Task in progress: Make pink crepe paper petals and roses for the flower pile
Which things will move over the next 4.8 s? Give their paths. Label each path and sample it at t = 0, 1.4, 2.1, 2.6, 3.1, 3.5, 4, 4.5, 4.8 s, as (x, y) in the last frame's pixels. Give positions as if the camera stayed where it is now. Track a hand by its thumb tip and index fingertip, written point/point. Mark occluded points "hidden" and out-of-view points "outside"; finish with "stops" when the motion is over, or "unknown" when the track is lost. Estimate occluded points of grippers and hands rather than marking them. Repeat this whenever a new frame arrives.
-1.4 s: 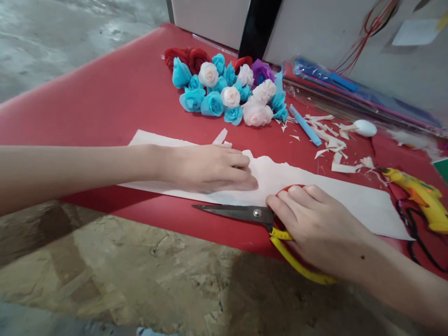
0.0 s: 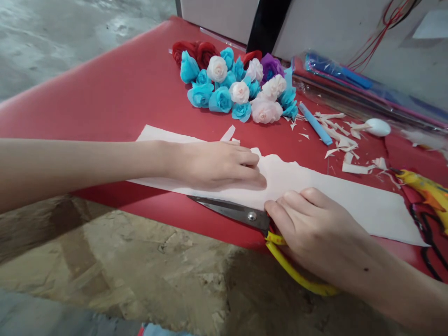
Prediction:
scissors with yellow and red handles: (261, 220) (247, 225) (274, 238) (278, 239) (259, 227) (244, 217) (239, 225) (229, 221) (229, 224)
long pale pink crepe paper strip: (272, 184) (273, 182) (288, 189) (287, 190) (275, 184) (273, 178) (272, 184) stops
left hand: (249, 178)/(264, 185) (247, 179)/(264, 190) (262, 188)/(280, 197) (241, 180)/(254, 184) (225, 174)/(240, 177) stops
right hand: (281, 217)/(276, 221) (273, 223)/(261, 208) (297, 240)/(280, 220) (295, 245)/(282, 220) (278, 231)/(265, 210) (260, 220)/(250, 204) (263, 228)/(251, 213) (251, 219)/(247, 219) (255, 228)/(248, 223)

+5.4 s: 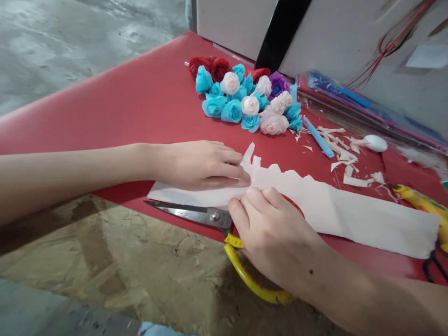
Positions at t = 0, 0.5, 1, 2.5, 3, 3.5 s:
scissors with yellow and red handles: (223, 219) (222, 224) (210, 219) (436, 242) outside outside
long pale pink crepe paper strip: (282, 189) (282, 190) (284, 189) hidden (309, 188) hidden
right hand: (246, 217)/(241, 215) (249, 224)/(243, 224) (233, 218)/(230, 216) (408, 249)/(386, 232) (413, 238)/(396, 227) (398, 202)/(396, 194)

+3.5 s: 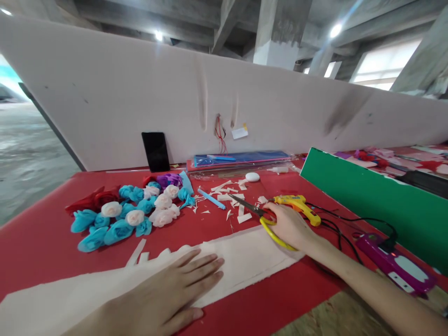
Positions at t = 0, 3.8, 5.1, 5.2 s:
scissors with yellow and red handles: (262, 215) (225, 191) stops
right hand: (263, 217)/(262, 210) (297, 248)/(287, 246) (300, 262)/(283, 229) (297, 267)/(277, 233)

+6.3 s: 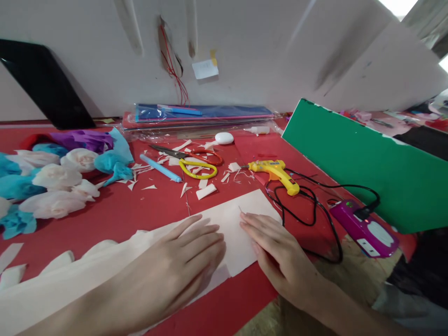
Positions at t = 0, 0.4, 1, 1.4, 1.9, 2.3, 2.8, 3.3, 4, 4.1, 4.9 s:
left hand: (212, 264)/(230, 251) (213, 278)/(229, 267) (212, 274)/(228, 264) (208, 274)/(225, 263) (211, 271)/(230, 259) (207, 269)/(231, 257) (205, 271)/(229, 258) (204, 268)/(226, 258) (225, 245)/(239, 241) (231, 245)/(245, 234) (233, 253)/(243, 230)
right hand: (259, 244)/(238, 225) (256, 247)/(234, 227) (253, 247)/(230, 229) (252, 246)/(233, 231) (254, 246)/(233, 229) (258, 241)/(237, 219) (260, 243)/(239, 221) (258, 243)/(239, 224) (259, 251)/(241, 227) (259, 253)/(243, 228) (298, 271)/(268, 274)

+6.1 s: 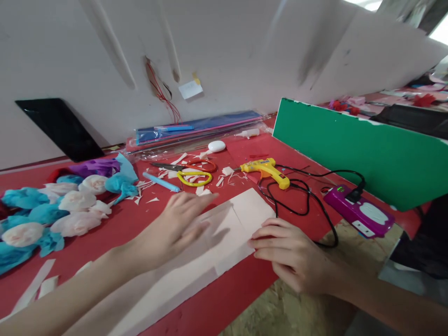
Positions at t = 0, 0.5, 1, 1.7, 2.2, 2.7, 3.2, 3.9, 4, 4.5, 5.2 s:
long pale pink crepe paper strip: (162, 280) (145, 260) (125, 272) (136, 257) (139, 254) (140, 254) (143, 253) (143, 254) (142, 254) (135, 260) (143, 266)
left hand: (205, 221)/(218, 197) (186, 289)/(216, 262) (188, 287)/(212, 264) (196, 271)/(211, 258) (194, 273)/(209, 264) (191, 273)/(207, 268) (187, 281)/(213, 264) (187, 279)/(215, 262) (186, 280)/(213, 261) (190, 274)/(212, 254) (222, 245)/(229, 241)
right hand: (270, 254)/(251, 262) (270, 250)/(248, 258) (247, 248)/(227, 261) (239, 229)/(224, 241) (237, 231)/(226, 243) (237, 233)/(224, 246) (238, 234)/(225, 246) (239, 233)/(227, 244) (239, 233)/(227, 245) (240, 233)/(227, 246) (244, 236)/(227, 246)

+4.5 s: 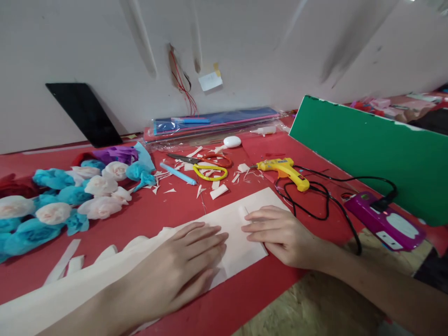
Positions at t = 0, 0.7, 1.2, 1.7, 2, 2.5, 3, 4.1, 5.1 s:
long pale pink crepe paper strip: (158, 250) (166, 256) (171, 257) (170, 259) (170, 258) (172, 257) stops
left hand: (210, 269)/(232, 251) (242, 244)/(247, 240) (239, 246)/(254, 233) (240, 247)/(253, 234) (237, 246)/(259, 239) (241, 253)/(274, 258) (235, 249)/(260, 241) (248, 260)/(258, 221) (252, 272)/(265, 231)
right hand: (261, 233)/(246, 244) (264, 236)/(246, 245) (282, 235)/(257, 235) (301, 255)/(270, 258) (304, 257)/(281, 268) (282, 244)/(264, 246) (278, 244)/(265, 251) (277, 244)/(266, 253) (285, 239)/(268, 245)

